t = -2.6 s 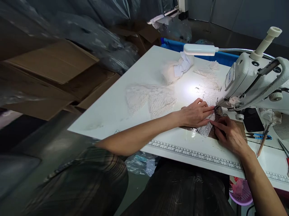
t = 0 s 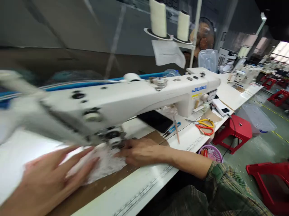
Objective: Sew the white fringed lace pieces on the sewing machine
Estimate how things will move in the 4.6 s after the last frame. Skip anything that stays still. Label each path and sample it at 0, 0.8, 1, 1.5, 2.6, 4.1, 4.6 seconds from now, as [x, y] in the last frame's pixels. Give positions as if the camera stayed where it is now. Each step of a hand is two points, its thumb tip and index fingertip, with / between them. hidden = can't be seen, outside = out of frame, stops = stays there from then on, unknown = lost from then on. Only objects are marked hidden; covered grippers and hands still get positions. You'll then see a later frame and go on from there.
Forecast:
white fringed lace piece: [102, 162] [96, 163] [94, 163] [83, 171] [96, 164] [96, 160] [90, 153]
left hand: [92, 155]/[105, 149] [107, 176]/[108, 172] [108, 173]/[109, 173] [73, 170]/[84, 163] [105, 169]/[110, 169] [115, 176]/[118, 173] [114, 176]/[113, 175]
right hand: [124, 164]/[117, 160] [130, 144]/[130, 146] [130, 145]/[128, 144] [118, 169]/[120, 169] [127, 167]/[110, 175] [131, 154]/[121, 157] [129, 158]/[118, 159]

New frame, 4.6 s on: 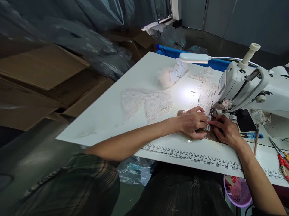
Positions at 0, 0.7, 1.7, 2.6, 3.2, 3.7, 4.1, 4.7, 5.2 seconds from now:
white fringed lace piece: [206, 108] [205, 104] [203, 101] [204, 98] [206, 101] stops
white fringed lace piece: hidden hidden hidden hidden hidden hidden [159, 104] [191, 132] [206, 152]
left hand: [206, 132]/[203, 130] [204, 130]/[206, 124] [205, 129]/[208, 117] [207, 128]/[212, 108] [215, 87]/[213, 87] [186, 111]/[187, 98] [163, 100]/[159, 103] [192, 118]/[189, 124] [208, 139]/[205, 122]
right hand: [213, 127]/[207, 122] [213, 124]/[209, 117] [217, 123]/[213, 117] [219, 120]/[217, 119] [218, 121]/[215, 119] [217, 123]/[215, 121] [216, 124]/[215, 121] [209, 131]/[207, 118] [204, 159]/[206, 163]

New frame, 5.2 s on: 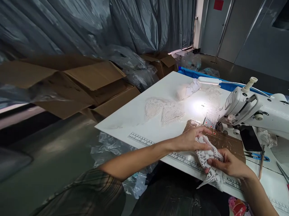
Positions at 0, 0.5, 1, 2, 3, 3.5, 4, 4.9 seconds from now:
white fringed lace piece: [209, 161] [212, 140] [208, 138] [205, 139] [202, 139] stops
left hand: [212, 148]/[211, 133] [206, 129]/[207, 125] [210, 145]/[211, 124] [206, 134]/[204, 125] [203, 130]/[202, 123] [203, 131]/[202, 124] [202, 130]/[201, 123] [201, 127]/[202, 122]
right hand: [207, 166]/[207, 173] [225, 133]/[227, 136] [214, 132]/[212, 130] [219, 141]/[213, 134] [219, 139]/[213, 130] [216, 146]/[208, 141] stops

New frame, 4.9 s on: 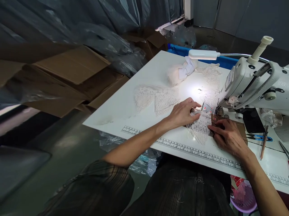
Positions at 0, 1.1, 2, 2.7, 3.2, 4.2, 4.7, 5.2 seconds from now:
white fringed lace piece: [201, 124] [207, 124] [207, 124] [208, 126] [209, 122] [211, 117] [209, 118] [210, 116]
left hand: [199, 113]/[201, 108] [211, 120]/[215, 114] [210, 120]/[216, 114] [211, 123]/[212, 119] [212, 118]/[214, 114] [210, 125]/[209, 123] [212, 123]/[211, 121] [211, 121]/[211, 124]
right hand: [216, 132]/[208, 127] [218, 128]/[211, 121] [218, 127]/[211, 120] [218, 127]/[211, 120] [217, 124]/[213, 115] [228, 121]/[225, 115] [214, 126]/[214, 123] [216, 128]/[211, 125]

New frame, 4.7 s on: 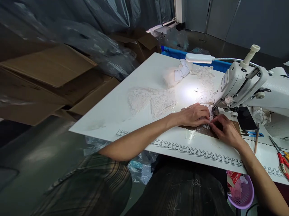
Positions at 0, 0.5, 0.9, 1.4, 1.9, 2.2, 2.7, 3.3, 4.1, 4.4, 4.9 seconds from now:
white fringed lace piece: [206, 118] [207, 116] [207, 115] [206, 113] [207, 112] [207, 110] [205, 106] [205, 100] [205, 98] stops
left hand: [209, 123]/[208, 121] [208, 120]/[207, 124] [207, 124]/[206, 126] [208, 125]/[204, 127] [205, 131]/[204, 128] [205, 130]/[205, 127] [205, 128]/[207, 123] [206, 126]/[209, 120] [208, 126]/[211, 113] [208, 126]/[211, 112] [210, 122]/[210, 106]
right hand: [211, 125]/[211, 123] [212, 127]/[207, 124] [214, 131]/[207, 130] [216, 123]/[210, 119] [215, 124]/[209, 119] [215, 123]/[210, 117] [215, 123]/[210, 116] [216, 123]/[210, 117] [224, 113]/[221, 120] [223, 114]/[221, 118] [223, 115]/[221, 117]

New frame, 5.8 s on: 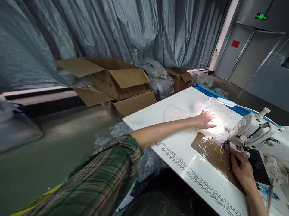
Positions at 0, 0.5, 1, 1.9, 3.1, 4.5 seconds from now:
white fringed lace piece: hidden [186, 123] [189, 124] [221, 166] [209, 154] [209, 153]
left hand: [215, 126]/[217, 118] [189, 118]/[185, 118] [194, 126]/[192, 131] [212, 155]/[219, 151] [209, 147]/[210, 136] [209, 147]/[209, 136]
right hand: [231, 154]/[227, 151] [231, 156]/[228, 153] [228, 155]/[227, 156] [236, 160]/[231, 166] [223, 160]/[218, 150] [219, 166]/[212, 158]

